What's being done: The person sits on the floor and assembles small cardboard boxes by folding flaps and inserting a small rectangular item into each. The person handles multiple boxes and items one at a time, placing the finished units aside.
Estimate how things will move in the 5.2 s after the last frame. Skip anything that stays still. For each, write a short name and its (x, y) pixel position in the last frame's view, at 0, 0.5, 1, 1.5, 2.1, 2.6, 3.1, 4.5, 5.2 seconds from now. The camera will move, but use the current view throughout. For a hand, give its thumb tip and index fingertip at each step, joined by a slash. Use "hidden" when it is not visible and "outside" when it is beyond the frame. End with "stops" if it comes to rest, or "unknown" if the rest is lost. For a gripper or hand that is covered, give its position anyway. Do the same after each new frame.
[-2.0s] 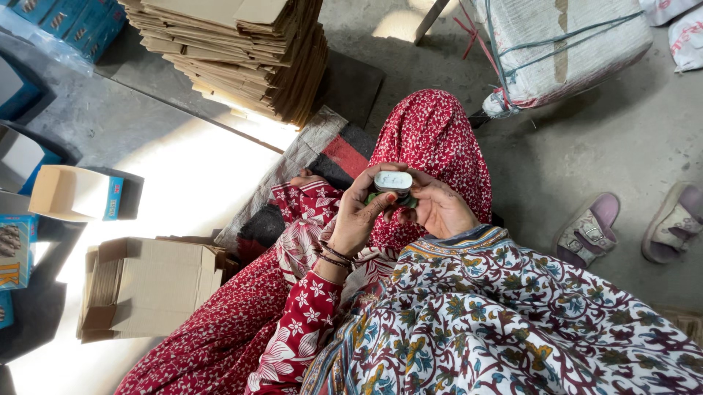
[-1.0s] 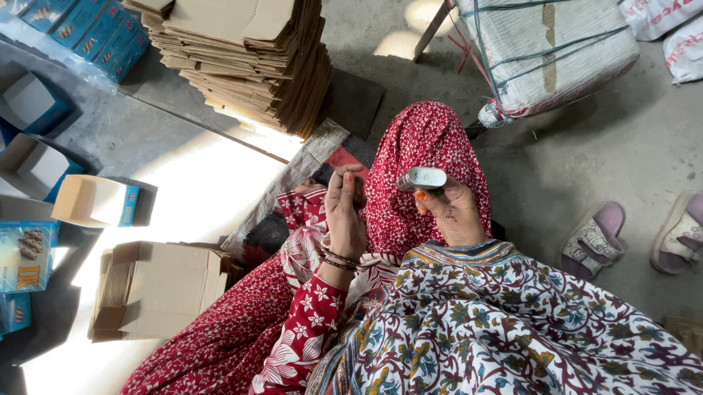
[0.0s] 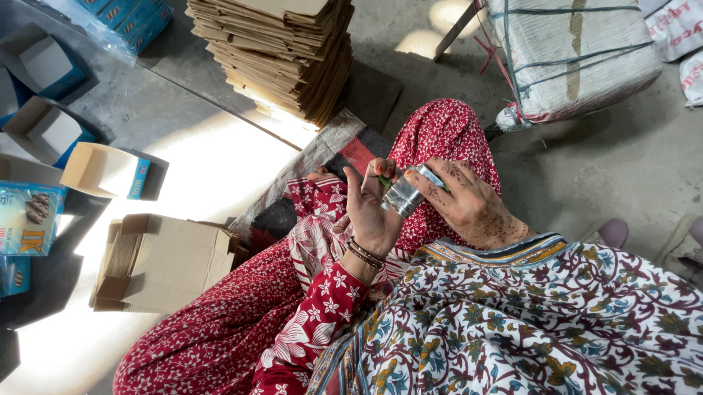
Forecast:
small shiny metal tin: (409, 192) (435, 176) (406, 178) (402, 178) (400, 179) (405, 183) (404, 181) (436, 191) (440, 194)
green leaf piece: (386, 182) (414, 189) (439, 196) (441, 201) hidden hidden (463, 179) (471, 199) (455, 213)
left hand: (341, 167)/(379, 174) (411, 197)/(411, 170) (394, 186)/(403, 167) (391, 188)/(401, 168) (389, 189)/(401, 172) (393, 193)/(406, 174) (395, 189)/(403, 169) (423, 205)/(424, 186) (424, 205)/(427, 187)
right hand: (432, 192)/(408, 167) (435, 195)/(428, 186) (435, 199)/(427, 182) (425, 200)/(435, 191) (415, 202)/(421, 185) (408, 213)/(420, 187) (453, 175)/(456, 164) (452, 197)/(451, 176) (432, 217)/(447, 172)

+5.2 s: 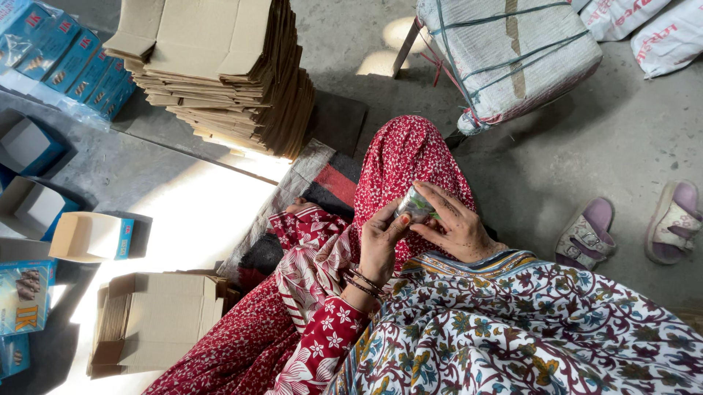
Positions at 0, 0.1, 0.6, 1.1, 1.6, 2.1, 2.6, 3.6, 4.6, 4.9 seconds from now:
green leaf piece: (434, 222) (433, 224) (431, 224) (440, 202) hidden hidden hidden (367, 198) hidden hidden
left hand: (405, 218)/(406, 199) (406, 218)/(408, 199) (407, 216)/(411, 203) (407, 214)/(408, 196) (369, 203)/(387, 194) (337, 207)/(357, 208) (355, 207)/(372, 211) (331, 165)/(349, 161) (361, 166)/(376, 174) (383, 172)/(399, 169)
right hand: (414, 228)/(419, 184) (413, 231)/(419, 183) (412, 230)/(419, 185) (430, 213)/(426, 188) (438, 203)/(435, 198) (466, 230)/(458, 223) (429, 256)/(427, 249) (369, 197)/(359, 186) (401, 156)/(386, 158) (395, 162)/(381, 150)

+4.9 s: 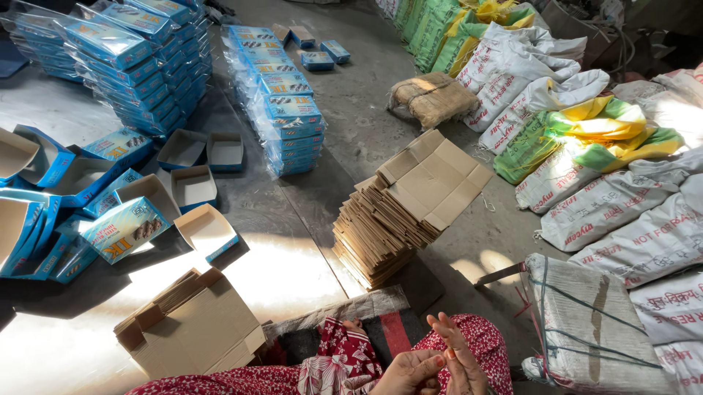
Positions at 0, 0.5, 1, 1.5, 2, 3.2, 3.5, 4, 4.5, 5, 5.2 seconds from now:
green leaf piece: hidden (440, 357) (439, 363) (438, 370) (438, 376) hidden hidden hidden hidden hidden hidden
left hand: (438, 352)/(451, 360) (438, 360)/(439, 362) (434, 368)/(432, 378) (425, 357)/(424, 368) (433, 366)/(434, 378) (431, 375)/(433, 386) (434, 376)/(436, 384) (433, 375)/(437, 380) (422, 369)/(426, 379) (399, 361)/(402, 371) (395, 360)/(397, 368)
right hand: (454, 351)/(451, 333) (443, 361)/(439, 339) (438, 384)/(444, 377) outside/(421, 390) (436, 386)/(436, 366) outside/(439, 394) (436, 385)/(440, 381) (438, 381)/(441, 375) outside (397, 394)/(403, 383) outside/(396, 382)

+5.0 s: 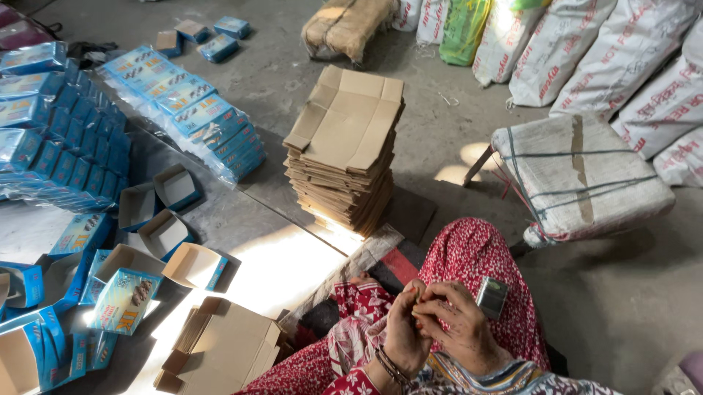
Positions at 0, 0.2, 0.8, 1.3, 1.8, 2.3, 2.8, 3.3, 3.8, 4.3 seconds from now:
left hand: (413, 290)/(418, 297) (407, 292)/(410, 298) (383, 288)/(391, 302) (398, 297)/(407, 309) (375, 274)/(382, 302) (396, 287)/(403, 306) (415, 300)/(421, 320) (470, 303)/(469, 283) (482, 309)/(481, 288) (482, 307)/(483, 286)
right hand: (419, 320)/(419, 309) (409, 327)/(408, 312) (397, 334)/(397, 318) (409, 337)/(408, 316) (440, 350)/(433, 335) (435, 346)/(433, 334) (479, 310)/(477, 295) (491, 298)/(491, 291) (494, 300)/(495, 294) (490, 310)/(494, 290)

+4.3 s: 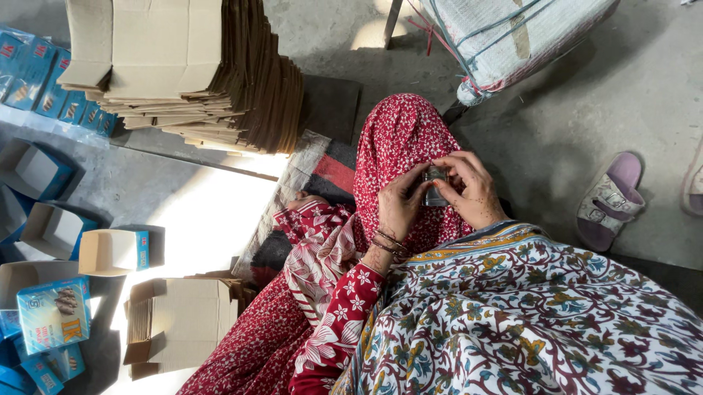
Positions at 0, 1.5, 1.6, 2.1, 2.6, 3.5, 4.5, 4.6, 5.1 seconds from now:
small shiny metal tin: (436, 187) (426, 204) (428, 202) (416, 193) (409, 203) (427, 210) (432, 213) (432, 213) (419, 217)
oval metal tin lid: hidden hidden hidden hidden hidden (439, 208) hidden hidden (460, 208)
left hand: (429, 183)/(426, 162) (370, 195)/(373, 196) (372, 198)/(375, 197) (407, 207)/(412, 201) (414, 212)/(413, 208) (422, 222)/(413, 197) (435, 222)/(425, 205) (434, 222)/(425, 204) (434, 223)/(426, 199)
right hand: (437, 184)/(438, 162) (425, 206)/(433, 184) (428, 203)/(432, 180) (427, 199)/(424, 167) (421, 205)/(419, 174) (428, 186)/(412, 194) (437, 191)/(436, 200) (437, 189)/(437, 199) (454, 190)/(443, 192)

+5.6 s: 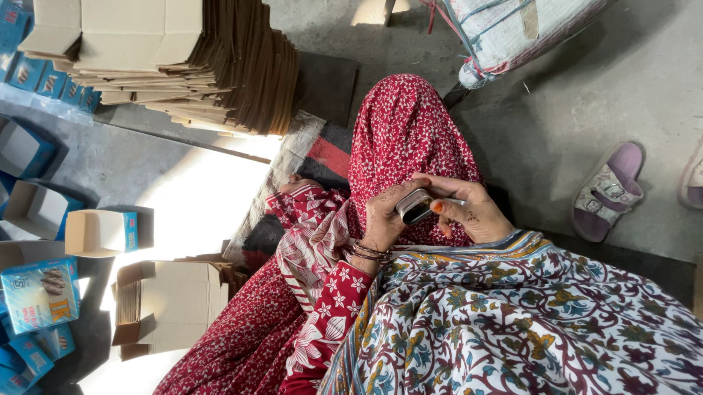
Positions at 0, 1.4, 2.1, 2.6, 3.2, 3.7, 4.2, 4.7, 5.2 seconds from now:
small shiny metal tin: (415, 206) (444, 174) (446, 176) (472, 152) (443, 208) (440, 230) (410, 209) (407, 187) (403, 180)
oval metal tin lid: (454, 203) hidden hidden hidden (463, 245) (463, 245) (463, 251) (465, 181) (422, 173)
left hand: (423, 203)/(422, 179) (395, 160)/(428, 132) (397, 159)/(428, 130) (395, 163)/(421, 142) (402, 201)/(400, 229) (417, 220)/(421, 243) (393, 205)/(399, 220) (393, 192)/(403, 203) (390, 186)/(397, 200)
right hand: (438, 205)/(418, 180) (448, 206)/(466, 144) (450, 205)/(470, 146) (510, 156)/(476, 137) (464, 194)/(443, 194) (458, 216)/(433, 207) (453, 258)/(451, 240) (475, 178)/(474, 169) (420, 189)/(422, 160)

